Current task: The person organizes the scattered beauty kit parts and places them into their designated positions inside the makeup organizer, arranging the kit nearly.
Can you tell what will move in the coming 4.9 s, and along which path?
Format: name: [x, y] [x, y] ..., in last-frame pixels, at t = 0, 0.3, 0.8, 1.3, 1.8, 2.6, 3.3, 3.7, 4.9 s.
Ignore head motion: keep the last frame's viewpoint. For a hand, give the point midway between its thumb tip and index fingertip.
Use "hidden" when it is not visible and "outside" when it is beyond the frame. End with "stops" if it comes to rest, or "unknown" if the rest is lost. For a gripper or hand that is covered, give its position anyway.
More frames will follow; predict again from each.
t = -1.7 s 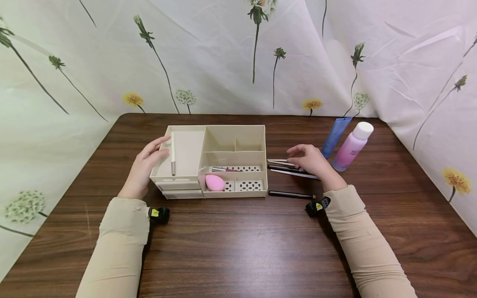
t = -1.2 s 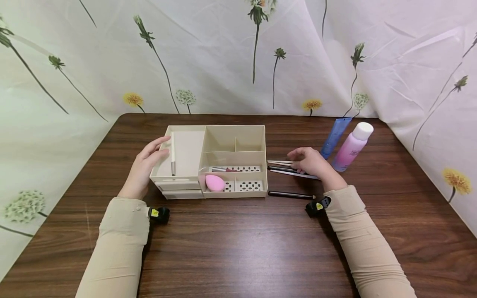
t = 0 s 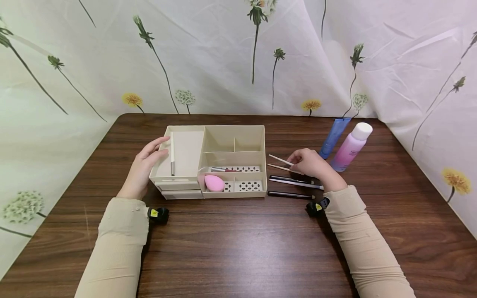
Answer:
white makeup brush: [289, 163] [289, 160] [289, 151] [283, 150] [276, 153] [270, 157] [260, 158] [249, 159] [226, 154]
right hand: [280, 165] [278, 160] [277, 150] [270, 147] [263, 148] [256, 155] [246, 158] [236, 159] [211, 151]

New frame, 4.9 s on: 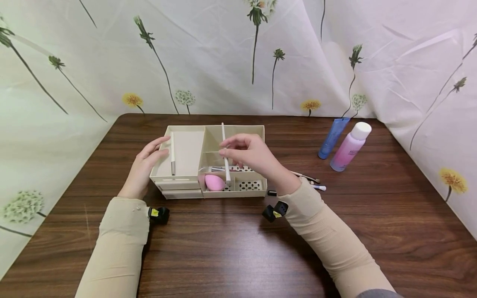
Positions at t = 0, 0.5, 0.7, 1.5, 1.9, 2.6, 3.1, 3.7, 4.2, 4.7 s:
white makeup brush: [226, 154] [216, 152] [211, 148] [198, 144] [189, 145] [185, 146] [177, 153] stops
right hand: [211, 150] [200, 147] [196, 145] [182, 140] [173, 141] [169, 142] [170, 143] [173, 143] [179, 143] [188, 146]

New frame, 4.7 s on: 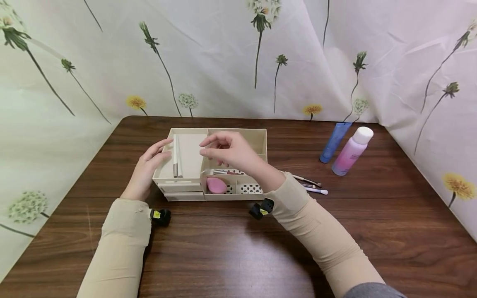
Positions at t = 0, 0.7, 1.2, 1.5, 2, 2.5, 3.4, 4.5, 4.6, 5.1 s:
right hand: [192, 150] [213, 157] [225, 161] [232, 166] [243, 175] [258, 169] [275, 159] [280, 171] [280, 172] [281, 176]

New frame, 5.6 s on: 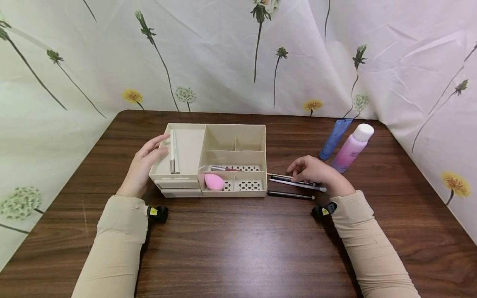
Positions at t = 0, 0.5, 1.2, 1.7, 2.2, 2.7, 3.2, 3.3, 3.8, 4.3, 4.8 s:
beige makeup brush with dark bristles: [294, 179] [294, 177] [293, 176] [293, 172] [295, 167] [293, 164] [289, 160] [289, 159] [283, 159] [279, 157] [269, 155]
right hand: [280, 176] [281, 177] [280, 178] [280, 172] [281, 164] [278, 160] [276, 153] [275, 151] [269, 152] [265, 151] [257, 147]

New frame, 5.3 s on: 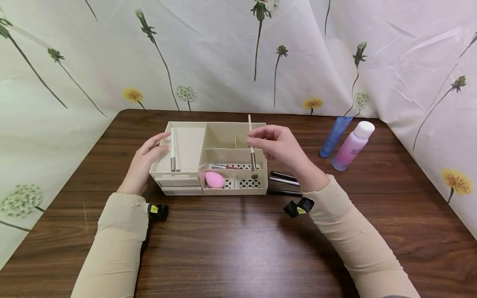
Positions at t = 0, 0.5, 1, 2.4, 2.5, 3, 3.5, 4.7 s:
beige makeup brush with dark bristles: [252, 147] [233, 143] [218, 135] [191, 141] [188, 143] stops
right hand: [238, 139] [219, 135] [203, 128] [176, 135] [176, 135] [179, 134] [184, 133] [210, 144]

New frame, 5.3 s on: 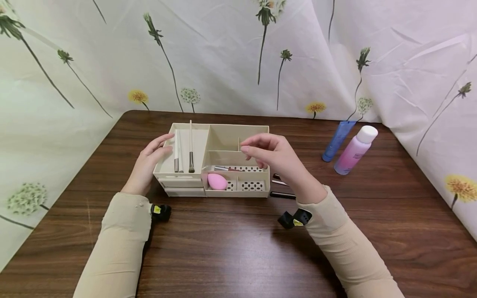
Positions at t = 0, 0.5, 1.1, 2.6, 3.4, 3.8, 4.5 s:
black makeup pencil: [278, 176] [278, 176] [278, 176] [278, 176] [278, 176] [297, 182] [297, 184]
right hand: [233, 149] [247, 148] [262, 151] [276, 166] [279, 177] [280, 181] [281, 181]

